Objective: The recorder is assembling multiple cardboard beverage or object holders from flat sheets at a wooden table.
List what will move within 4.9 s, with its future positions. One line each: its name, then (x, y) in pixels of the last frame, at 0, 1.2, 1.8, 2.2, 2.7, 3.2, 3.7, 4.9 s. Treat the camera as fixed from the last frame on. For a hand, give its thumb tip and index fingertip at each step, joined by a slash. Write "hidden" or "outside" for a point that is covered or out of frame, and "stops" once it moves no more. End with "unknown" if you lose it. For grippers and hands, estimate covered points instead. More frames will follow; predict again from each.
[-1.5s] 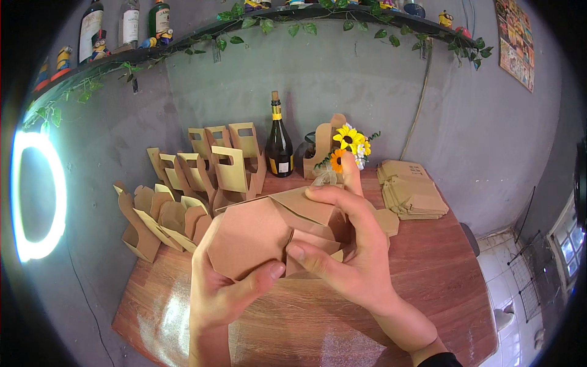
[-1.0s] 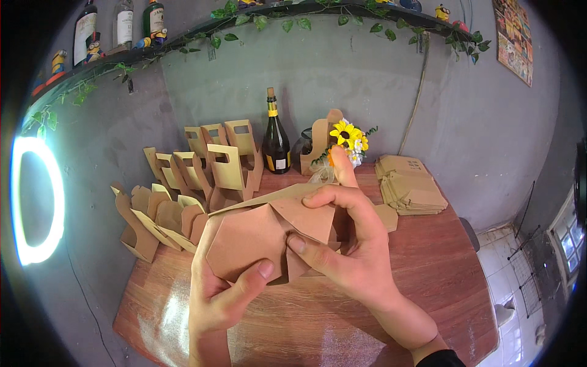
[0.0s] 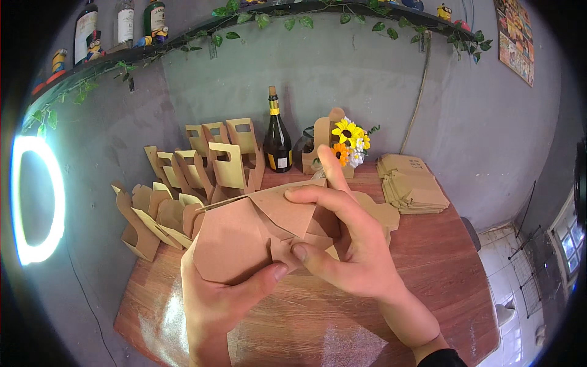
folded brown cardboard box: (266, 231) (266, 239) (264, 238) (260, 231) (254, 224) (255, 222) (252, 236) (263, 214)
left hand: (284, 267)/(257, 218) (283, 275)/(264, 237) (276, 267)/(261, 243) (266, 262)/(253, 234) (262, 256)/(244, 210) (258, 253)/(248, 217) (226, 248)/(263, 218) (196, 206)/(224, 202)
right hand: (302, 250)/(293, 199) (288, 246)/(309, 192) (298, 243)/(304, 203) (281, 251)/(290, 193) (285, 264)/(267, 222) (286, 264)/(273, 223) (298, 265)/(271, 208) (275, 256)/(281, 190)

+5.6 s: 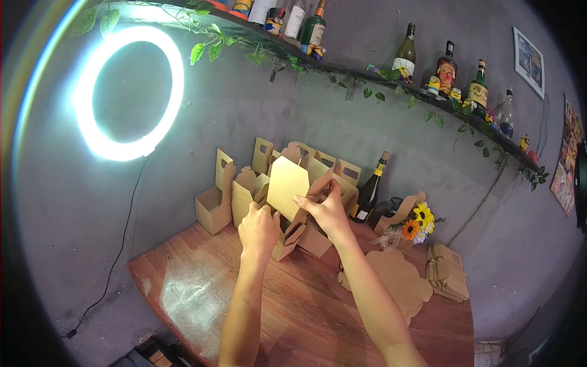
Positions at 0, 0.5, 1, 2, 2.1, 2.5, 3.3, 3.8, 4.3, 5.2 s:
folded brown cardboard box: (295, 186) (286, 184) (283, 182) (299, 192) (296, 196) (289, 204) (279, 214) (283, 217) (285, 219) (322, 228)
brown die-cut cardboard box sheet: (394, 280) (394, 280) (394, 280) (394, 280) (394, 280) (394, 280) (394, 280) (394, 280) (394, 280) (373, 277)
left hand: (276, 214)/(268, 213) (276, 218)/(263, 204) (278, 220)/(266, 205) (291, 225)/(262, 198) (292, 225)/(262, 197) (291, 224)/(262, 199) (272, 223)/(264, 192) (268, 221)/(272, 204) (258, 212)/(264, 199) (315, 204)/(319, 198)
right hand: (298, 194)/(325, 176) (284, 191)/(317, 172) (284, 190)/(315, 170) (305, 201)/(324, 184) (300, 206)/(322, 186) (292, 215)/(304, 192) (285, 217)/(295, 199) (285, 224)/(294, 206) (297, 223)/(311, 203) (361, 299)/(366, 284)

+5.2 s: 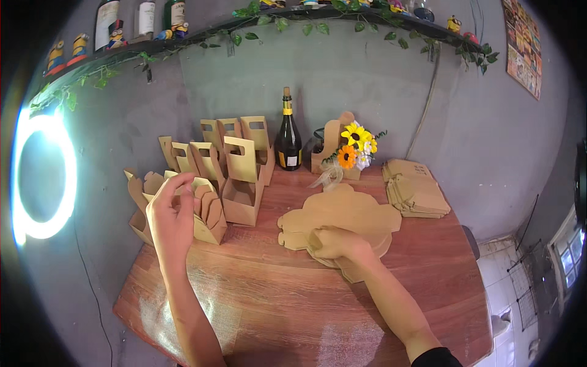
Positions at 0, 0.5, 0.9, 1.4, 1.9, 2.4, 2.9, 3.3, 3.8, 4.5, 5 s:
brown die-cut cardboard box sheet: (341, 218) (343, 218) (321, 202) (313, 199) (296, 224) (241, 233) (246, 214) (242, 221) (323, 187) (284, 197) (295, 200)
left hand: (186, 186)/(190, 177) (201, 187)/(207, 177) (228, 195)/(215, 169) (243, 211)/(236, 199) (231, 213)/(243, 198) (188, 210)/(204, 205) (206, 223)/(186, 182) (237, 219)/(212, 189) (278, 239)/(161, 190) (292, 240)/(293, 219) (301, 242)/(301, 225)
right hand: (315, 255)/(318, 235) (322, 246)/(317, 242) (376, 205)/(365, 191) (388, 193)/(383, 181) (387, 194)/(379, 187) (361, 230)/(345, 239) (338, 250)/(334, 254) (325, 306)/(311, 268) (346, 222)/(340, 205) (313, 239)/(321, 205) (324, 226)/(340, 196)

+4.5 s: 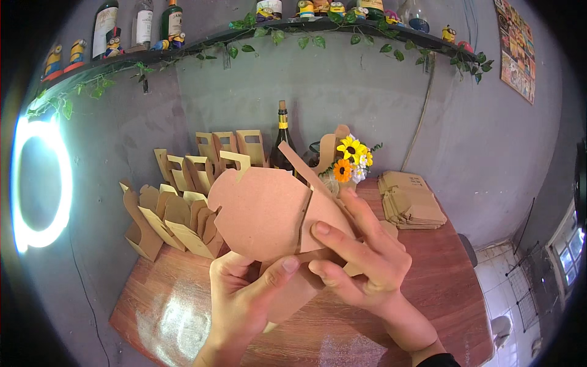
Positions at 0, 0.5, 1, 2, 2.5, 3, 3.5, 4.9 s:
brown die-cut cardboard box sheet: (286, 225) (293, 227) (290, 231) (266, 237) (265, 218) (280, 227) (281, 228) (267, 240)
left hand: (291, 260)/(293, 239) (301, 262)/(300, 245) (301, 266)/(301, 250) (251, 230)/(247, 209) (183, 266)/(220, 214) (267, 260)/(262, 224) (280, 258)/(279, 241) (247, 250)/(264, 230)
right hand: (313, 258)/(321, 225) (323, 246)/(340, 216) (323, 249)/(331, 220) (293, 303)/(283, 278) (303, 279)/(302, 265) (307, 265)/(322, 252) (322, 262)/(335, 260) (301, 248)/(296, 213)

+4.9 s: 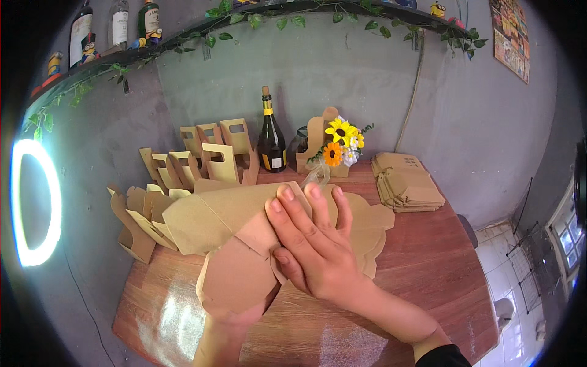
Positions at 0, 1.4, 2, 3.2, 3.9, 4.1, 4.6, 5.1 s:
brown die-cut cardboard box sheet: (246, 237) (238, 227) (242, 238) (258, 243) (270, 265) (282, 245) (261, 227) (253, 210)
left hand: (226, 249)/(243, 226) (250, 254)/(244, 232) (196, 239)/(227, 215) (204, 230)/(237, 206) (208, 214)/(262, 215) (192, 224)/(263, 206) (232, 245)/(238, 208) (194, 248)/(222, 205)
right hand: (284, 242)/(274, 205) (245, 299)/(248, 233) (294, 247)/(270, 222) (296, 242)/(289, 184) (293, 249)/(296, 220) (316, 209)/(324, 192) (299, 302)/(277, 264) (291, 288)/(283, 258)

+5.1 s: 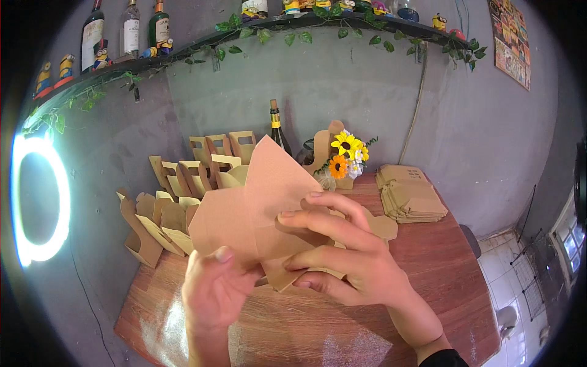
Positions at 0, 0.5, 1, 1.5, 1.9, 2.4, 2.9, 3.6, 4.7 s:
brown die-cut cardboard box sheet: (264, 218) (275, 232) (281, 236) (280, 228) (284, 226) (302, 245) (286, 256) (281, 254) (271, 242)
left hand: (209, 251)/(235, 213) (233, 269)/(247, 236) (245, 273)/(252, 238) (256, 269)/(255, 225) (301, 275)/(282, 236) (304, 292)/(292, 246) (301, 295)/(292, 253) (291, 297)/(270, 245) (269, 272)/(267, 254)
right hand: (297, 290)/(291, 263) (308, 266)/(320, 257) (310, 263)/(327, 259) (299, 255)/(318, 225) (297, 240)/(329, 200) (334, 221)/(333, 181) (324, 279)/(319, 249) (318, 265)/(308, 242) (299, 260)/(295, 210)

